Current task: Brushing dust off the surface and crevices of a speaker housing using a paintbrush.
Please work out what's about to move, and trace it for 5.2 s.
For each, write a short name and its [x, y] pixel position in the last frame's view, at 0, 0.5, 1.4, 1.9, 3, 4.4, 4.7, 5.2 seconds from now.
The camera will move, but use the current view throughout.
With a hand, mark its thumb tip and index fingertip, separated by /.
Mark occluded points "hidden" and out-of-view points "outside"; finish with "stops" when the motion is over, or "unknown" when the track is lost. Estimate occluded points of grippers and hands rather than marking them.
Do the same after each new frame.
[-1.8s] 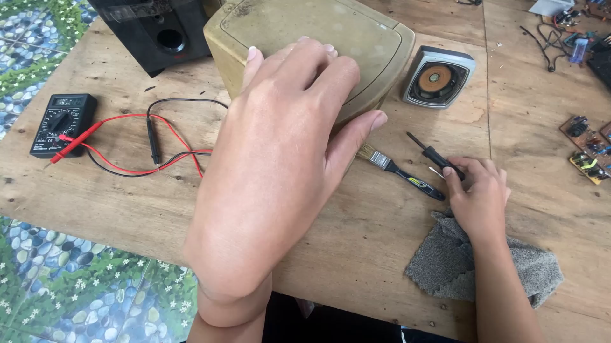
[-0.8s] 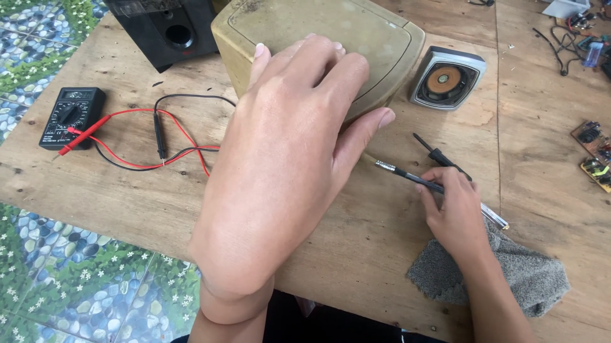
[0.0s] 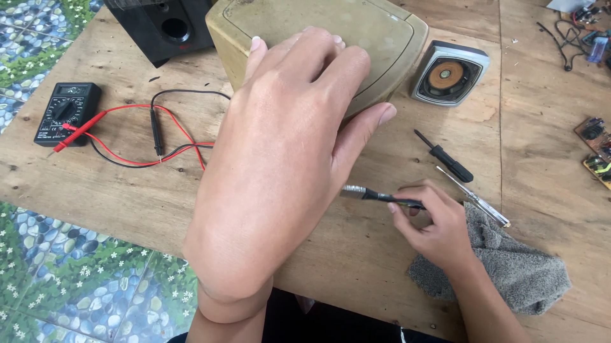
black-handled paintbrush: [378, 196] [398, 178] [437, 314] [441, 326] [432, 342] [419, 324] [424, 319] [430, 326]
left hand: [386, 106]/[344, 101] [385, 108]/[347, 103] [356, 218]/[353, 182] outside [341, 325]/[328, 287] [346, 318]/[343, 296] [342, 317]/[341, 298] [343, 312]/[337, 295]
right hand: [392, 206]/[394, 201] [411, 187]/[414, 181] [420, 192]/[428, 190] stops

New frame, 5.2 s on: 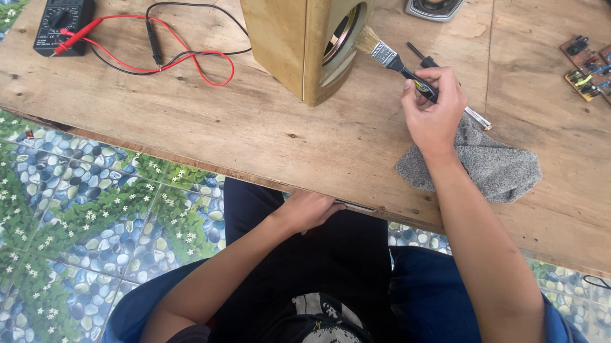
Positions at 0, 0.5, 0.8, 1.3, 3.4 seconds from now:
black-handled paintbrush: [403, 71] [401, 70] [401, 71] [404, 67] [412, 62]
left hand: [337, 212]/[331, 200] [332, 210]/[329, 195] [338, 204]/[330, 186] [344, 200]/[339, 181] [153, 118]/[146, 129]

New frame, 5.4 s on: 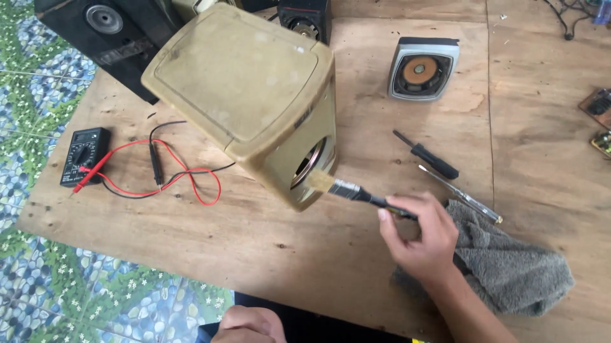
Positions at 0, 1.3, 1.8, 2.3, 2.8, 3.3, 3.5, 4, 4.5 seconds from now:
black-handled paintbrush: [370, 199] [366, 196] [374, 192] [383, 189] [403, 166] [362, 183] [363, 174] [363, 176] [363, 190]
right hand: [382, 208]/[390, 201] [380, 201]/[384, 197] [387, 198]/[393, 194] [394, 204]/[405, 196] [425, 170]/[426, 166] [386, 190]/[384, 183] [387, 183]/[384, 174] [384, 186]/[383, 180] [387, 189]/[383, 187]

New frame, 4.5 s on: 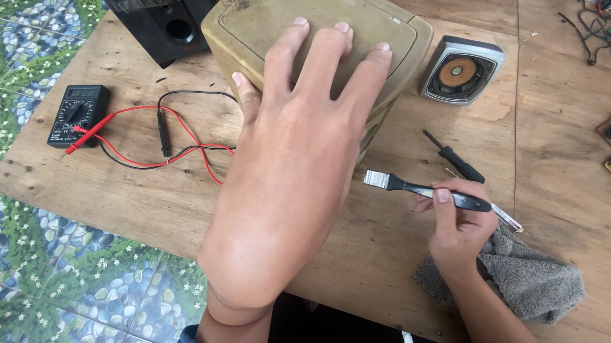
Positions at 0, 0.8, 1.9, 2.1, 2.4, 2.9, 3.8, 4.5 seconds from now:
black-handled paintbrush: [411, 188] [405, 181] [423, 170] [421, 169] stops
left hand: [333, 121]/[375, 53] [337, 118]/[377, 51] [375, 146]/[380, 53] [373, 125]/[380, 53] [381, 146]/[379, 56] [388, 104]/[384, 55] [382, 100]/[384, 52] [399, 108]/[382, 53]
right hand: [439, 189]/[433, 187] [434, 189]/[433, 183] [453, 181]/[450, 175] [448, 180]/[444, 172] [445, 184]/[441, 176] stops

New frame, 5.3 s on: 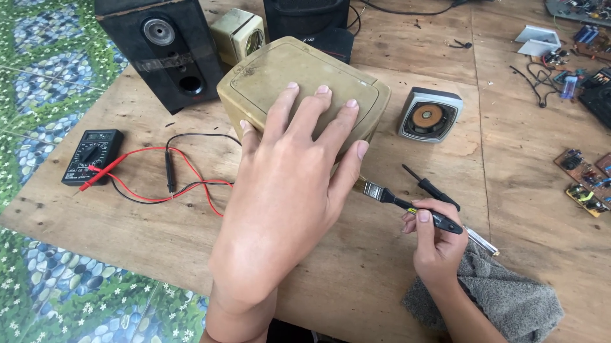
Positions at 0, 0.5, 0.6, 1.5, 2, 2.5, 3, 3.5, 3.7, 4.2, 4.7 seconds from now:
black-handled paintbrush: [400, 203] [399, 202] [399, 203] [402, 206] [402, 205] [400, 203] [397, 200] [389, 206] [396, 199] [381, 214] [385, 219]
right hand: [424, 212]/[416, 206] [425, 211]/[417, 206] [425, 212]/[416, 207] [426, 212]/[417, 208] [426, 209]/[417, 205] [420, 208]/[413, 203] [418, 210]/[411, 201] [413, 213]/[405, 206] [416, 218]/[412, 205] [407, 217]/[396, 211] [407, 218]/[398, 215]

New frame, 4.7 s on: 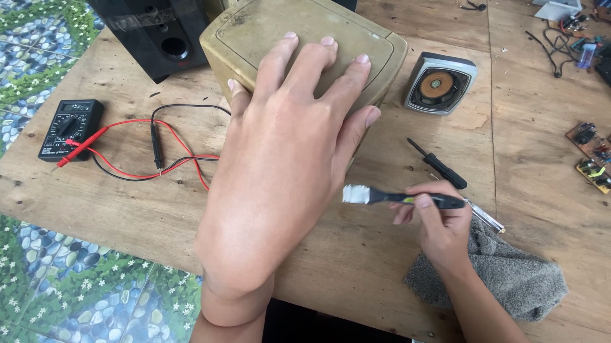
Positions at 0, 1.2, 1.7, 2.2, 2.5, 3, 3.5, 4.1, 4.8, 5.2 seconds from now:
black-handled paintbrush: [390, 197] [407, 180] [406, 179] [409, 176] [411, 175] [416, 175] [414, 174] [420, 176] [479, 135] [473, 137]
left hand: [370, 116]/[360, 67] [371, 117]/[360, 68] [369, 116]/[359, 68] [374, 106]/[362, 67] [367, 108]/[361, 68] [364, 106]/[362, 66] [364, 106]/[361, 66] [363, 108]/[361, 65] [357, 115]/[358, 70] [359, 106]/[364, 69]
right hand: [414, 196]/[404, 193] [432, 184]/[427, 179] [433, 188]/[425, 181] [435, 196]/[427, 184] [432, 202]/[427, 189] [436, 206]/[435, 189] [435, 207]/[433, 191] [429, 212]/[429, 199] [526, 159]/[509, 146] [509, 170]/[506, 147]

